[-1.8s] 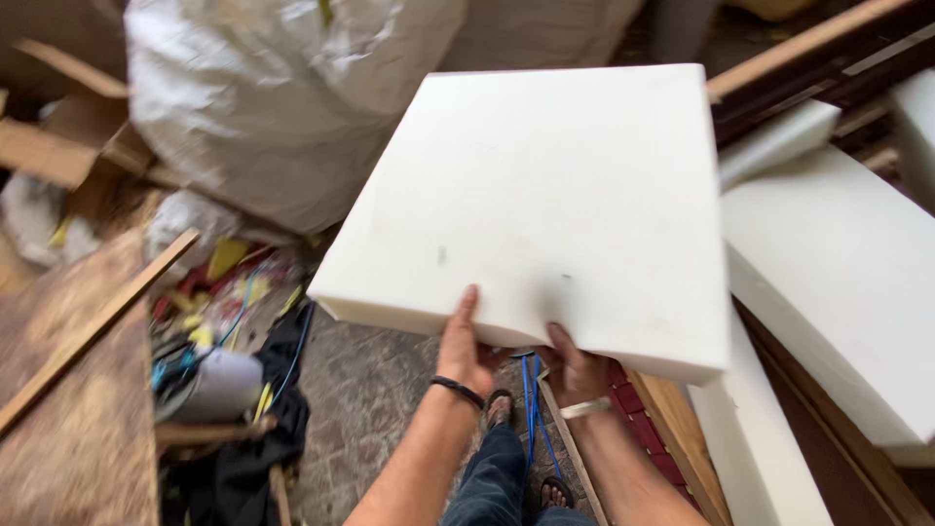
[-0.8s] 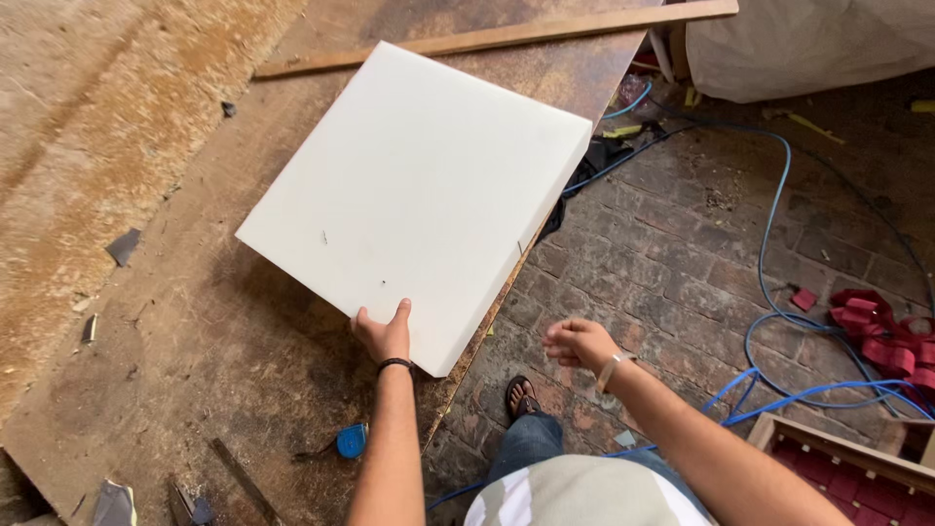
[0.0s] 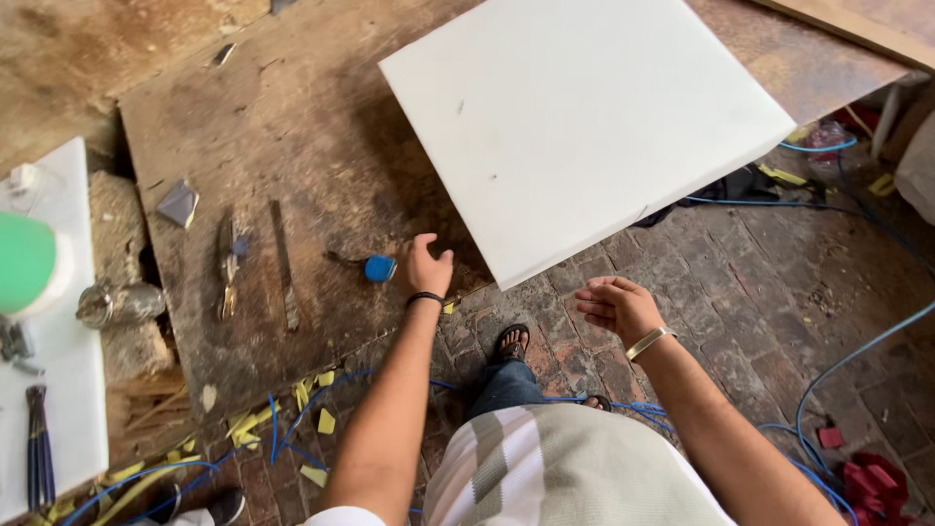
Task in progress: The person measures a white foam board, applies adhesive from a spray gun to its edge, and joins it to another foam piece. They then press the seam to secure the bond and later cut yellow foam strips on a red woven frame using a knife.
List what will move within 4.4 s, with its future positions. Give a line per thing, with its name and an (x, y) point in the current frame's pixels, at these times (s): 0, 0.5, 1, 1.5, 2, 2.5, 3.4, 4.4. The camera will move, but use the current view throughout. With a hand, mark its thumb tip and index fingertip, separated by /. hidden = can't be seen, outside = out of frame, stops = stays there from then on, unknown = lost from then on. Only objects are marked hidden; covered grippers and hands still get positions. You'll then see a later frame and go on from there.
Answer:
large white foam board: (584, 117) (584, 117) (584, 117) (584, 117) (584, 117) (584, 117) (576, 132) (670, 82)
blue tape measure: (380, 269) (397, 270) (535, 240) (661, 173) (652, 180) (648, 187) (623, 130) (471, 105)
left hand: (449, 254)/(430, 237) (409, 280)/(401, 259) (561, 247)/(540, 227) (503, 256)/(501, 257) (489, 276)/(482, 274) (488, 275)/(484, 274) (491, 264)/(486, 263) (418, 257)/(415, 255)
right hand: (596, 286)/(589, 285) (553, 248)/(549, 250) (545, 247)/(544, 250) (782, 97)/(803, 88) (757, 112)/(773, 103) (760, 123)/(768, 117) (761, 109)/(753, 129) (623, 256)/(603, 254)

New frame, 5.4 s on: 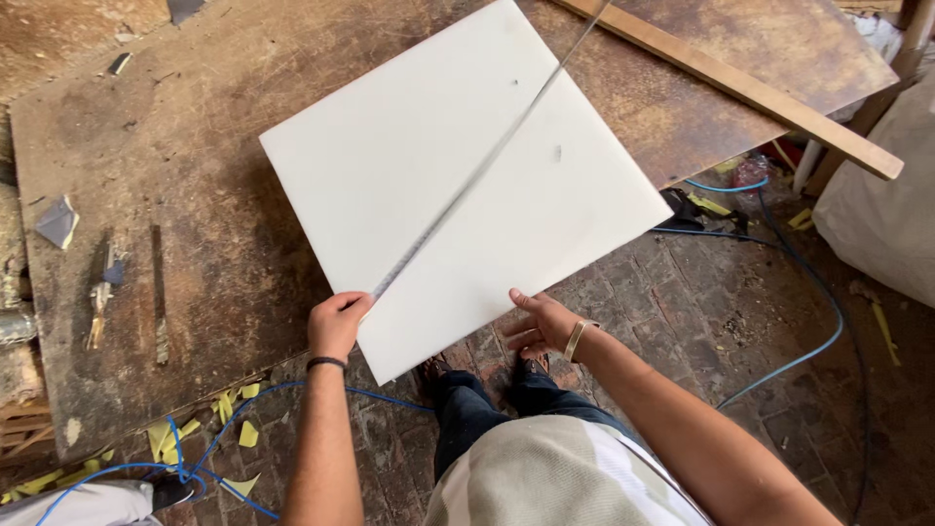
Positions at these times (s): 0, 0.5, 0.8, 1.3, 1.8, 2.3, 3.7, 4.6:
large white foam board: (460, 190) (480, 182) (480, 182) (480, 182) (480, 182) (480, 182) (433, 160) (432, 136)
blue tape measure: (475, 178) (530, 246) (522, 260) (526, 256) (533, 243) (346, 320) hidden hidden
left hand: (372, 298)/(369, 295) (394, 333)/(390, 334) (383, 350)/(380, 350) (383, 346)/(381, 343) (384, 339)/(383, 336) (331, 331)/(332, 327) (435, 265)/(437, 212) (538, 480)/(558, 460)
right hand: (514, 292)/(521, 300) (661, 184)/(679, 170) (664, 167)/(670, 158) (671, 156)/(675, 149) (687, 140)/(689, 129) (474, 268)/(471, 266) outside outside

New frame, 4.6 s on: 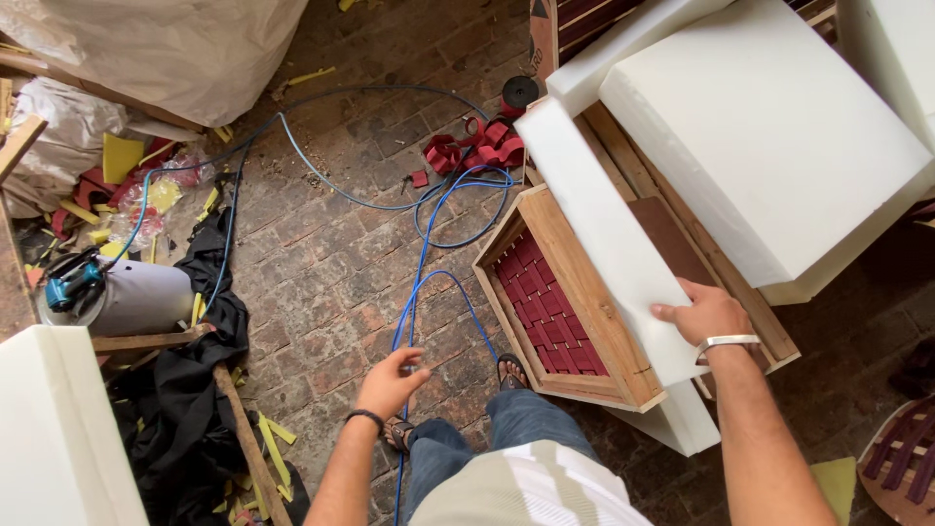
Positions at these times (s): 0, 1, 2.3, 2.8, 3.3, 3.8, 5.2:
long narrow white foam block: (611, 241) (138, 456) (163, 403) (162, 404) (217, 392) stops
left hand: (427, 375)/(419, 352) outside outside outside outside outside outside
right hand: (649, 311)/(662, 286) (289, 433)/(295, 426) (86, 279)/(119, 268) (93, 280)/(116, 265) outside outside outside

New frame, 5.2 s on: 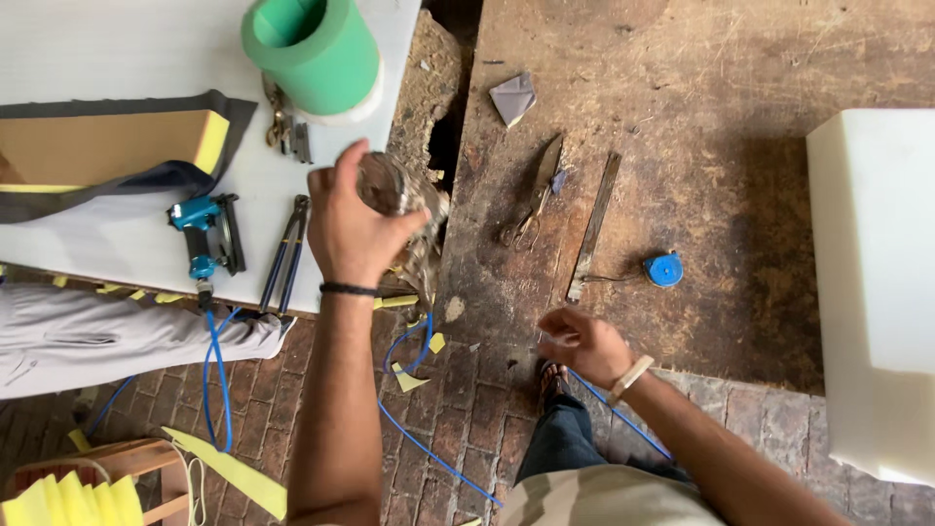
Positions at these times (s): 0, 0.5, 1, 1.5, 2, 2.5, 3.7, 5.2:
long narrow white foam block: (906, 421) (906, 421) outside (872, 276) (861, 284) (898, 284) hidden (903, 273)
metal adhesive spray gun: (402, 205) (730, 347) outside outside outside outside outside outside
left hand: (420, 215)/(360, 148) (786, 396)/(756, 288) outside outside outside outside unknown
right hand: (539, 349)/(543, 324) (645, 422)/(750, 361) outside outside outside outside outside outside

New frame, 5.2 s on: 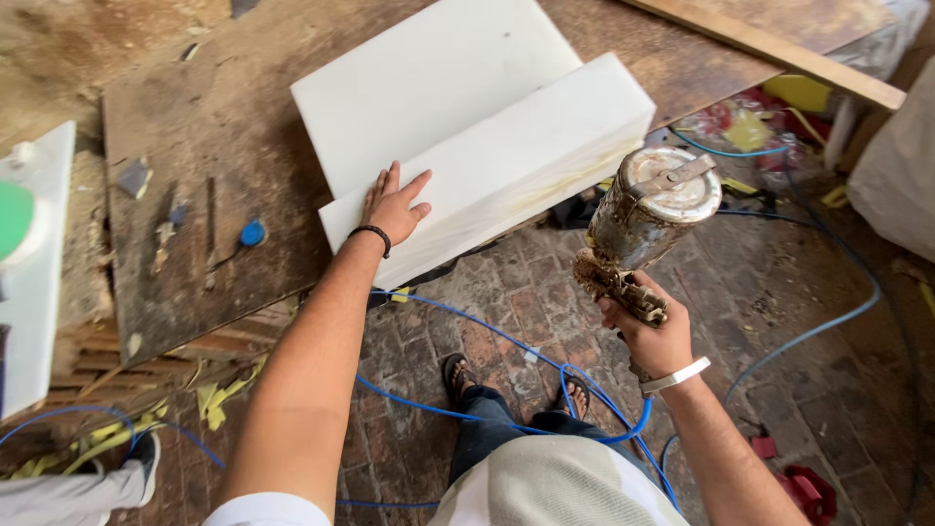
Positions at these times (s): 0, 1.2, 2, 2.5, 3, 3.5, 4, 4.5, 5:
long narrow white foam block: (494, 168) (487, 161) (494, 155) (494, 159) (495, 162) (478, 164) (465, 163) (456, 170) (457, 170)
metal adhesive spray gun: (643, 222) (536, 259) (509, 276) (477, 292) (542, 280) (586, 273) (635, 256) (713, 221) (750, 204)
left hand: (428, 206)/(424, 171) (408, 220)/(403, 179) (412, 219)/(411, 176) unknown
right hand: (601, 305)/(606, 283) (491, 341)/(501, 317) (476, 361)/(487, 328) (464, 371)/(478, 338) (505, 360)/(520, 332) (546, 352)/(566, 319) (593, 329)/(608, 305) (653, 293)/(679, 266) (679, 282)/(707, 258)

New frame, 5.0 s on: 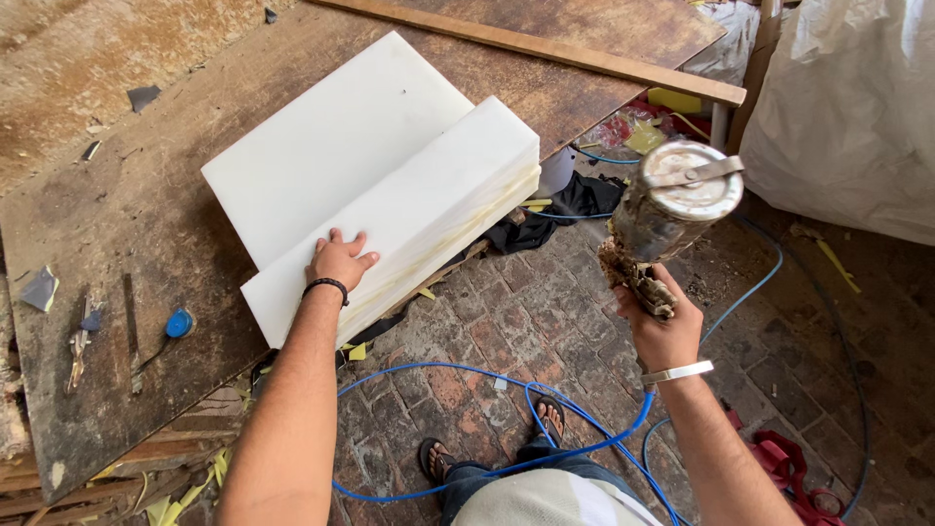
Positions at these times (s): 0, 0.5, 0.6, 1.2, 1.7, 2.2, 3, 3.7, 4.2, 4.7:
long narrow white foam block: (397, 219) (404, 219) (412, 211) (437, 196) (432, 195) (423, 199) (414, 215) stops
metal adhesive spray gun: (666, 213) (594, 255) (557, 267) (471, 307) (412, 310) (428, 306) (532, 249) (638, 169) (669, 153) (653, 173)
left hand: (379, 255)/(364, 234) (360, 267)/(362, 239) (351, 269)/(357, 240) (301, 276)/(324, 254) (303, 274)/(331, 254) (310, 258)/(323, 252) (318, 279)/(303, 266) (320, 291)/(299, 270) (316, 293)/(297, 273) (323, 289)/(302, 269)
right hand: (621, 295)/(641, 268) (562, 340)/(565, 317) (537, 355)/(538, 334) (464, 397)/(466, 375) (413, 405)/(416, 372) (417, 402)/(420, 377) (497, 339)/(507, 314) (590, 263)/(603, 233) (623, 241)/(645, 206) (599, 270)/(606, 242)

